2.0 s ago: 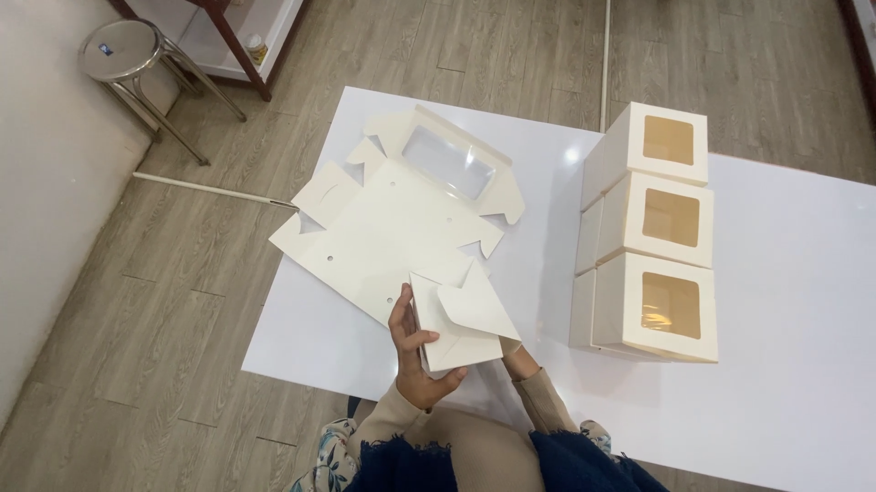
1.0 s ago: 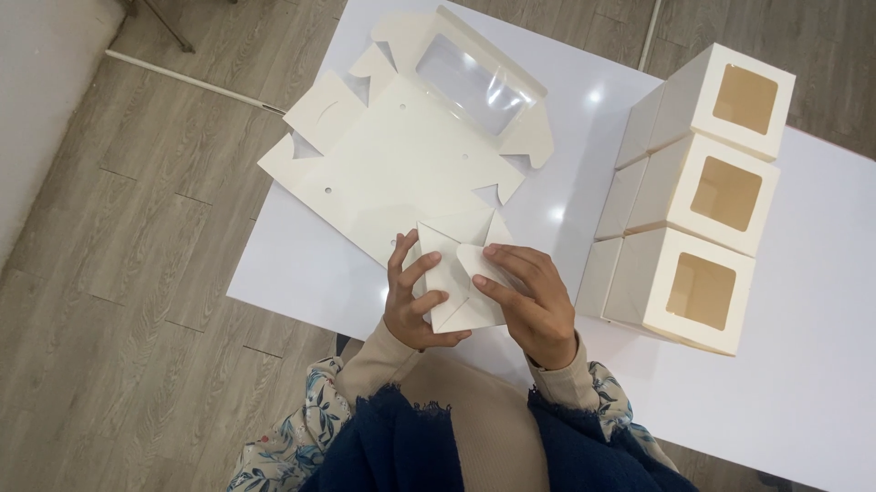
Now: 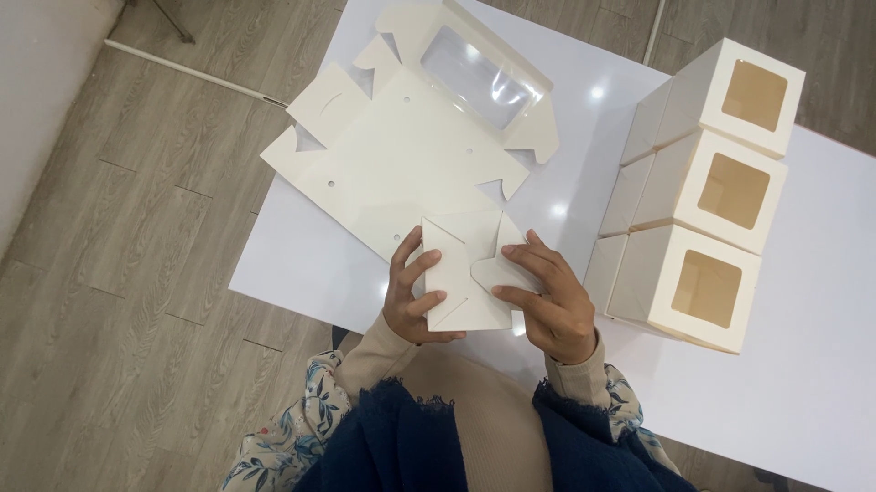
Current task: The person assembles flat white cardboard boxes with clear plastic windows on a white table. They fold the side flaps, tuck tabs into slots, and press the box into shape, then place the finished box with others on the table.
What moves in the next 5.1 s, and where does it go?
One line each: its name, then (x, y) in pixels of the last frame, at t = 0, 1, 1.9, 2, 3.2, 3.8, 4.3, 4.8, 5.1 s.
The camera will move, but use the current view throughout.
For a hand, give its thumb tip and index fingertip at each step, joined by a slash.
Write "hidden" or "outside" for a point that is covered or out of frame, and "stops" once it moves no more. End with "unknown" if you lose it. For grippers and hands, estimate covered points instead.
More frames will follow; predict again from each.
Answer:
long white cardboard box with clear window: (468, 273) (473, 270) (478, 274) (477, 273) (473, 260) (469, 246) (466, 244) (458, 237) (458, 238)
left hand: (471, 337)/(442, 297) (443, 322)/(415, 230) (406, 296)/(387, 218) (443, 297)/(421, 216) (442, 311)/(427, 256) (430, 255)/(411, 226) (424, 236)/(400, 210) (419, 228)/(396, 203) (417, 226)/(397, 204)
right hand: (512, 280)/(494, 293) (523, 281)/(530, 220) (575, 268)/(542, 214) (543, 273)/(510, 215) (519, 308)/(537, 245) (523, 269)/(535, 234) (485, 255)/(500, 222) (479, 236)/(481, 217) (477, 234)/(484, 218)

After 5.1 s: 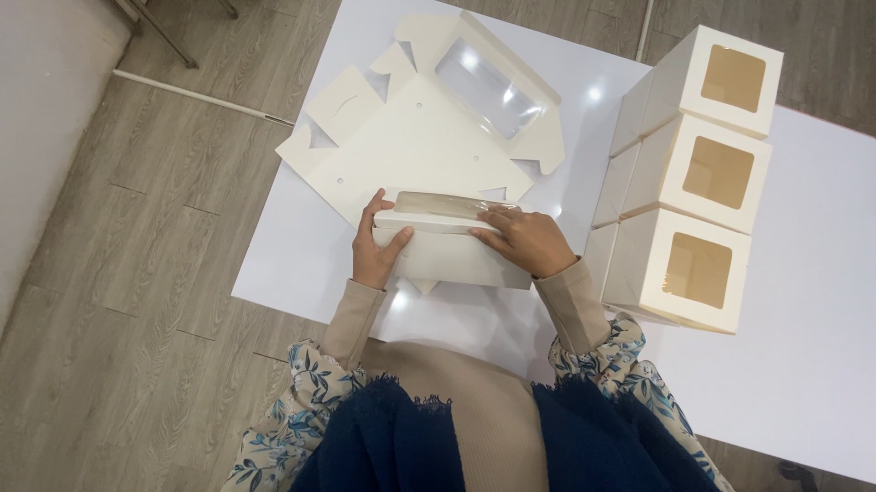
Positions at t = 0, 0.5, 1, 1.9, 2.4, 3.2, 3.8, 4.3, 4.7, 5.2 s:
long white cardboard box with clear window: (452, 236) (455, 239) (457, 251) (458, 254) (459, 255) (461, 256) (459, 255) (417, 238) (476, 241) (773, 229)
left hand: (411, 227)/(391, 206) (409, 230)/(392, 208) (403, 277)/(390, 249) (403, 288)/(387, 264) (399, 278)/(402, 264) (435, 293)/(433, 278) (406, 277)/(367, 240) (382, 282)/(390, 245) (427, 273)/(441, 236) (739, 275)/(718, 200)
right hand: (470, 231)/(477, 216) (456, 237)/(449, 215) (465, 286)/(460, 256) (521, 289)/(529, 262) (522, 284)/(522, 275) (499, 291)/(502, 277) (530, 282)/(545, 242) (455, 332)/(496, 266) (549, 338)/(601, 276) (780, 355)/(775, 325)

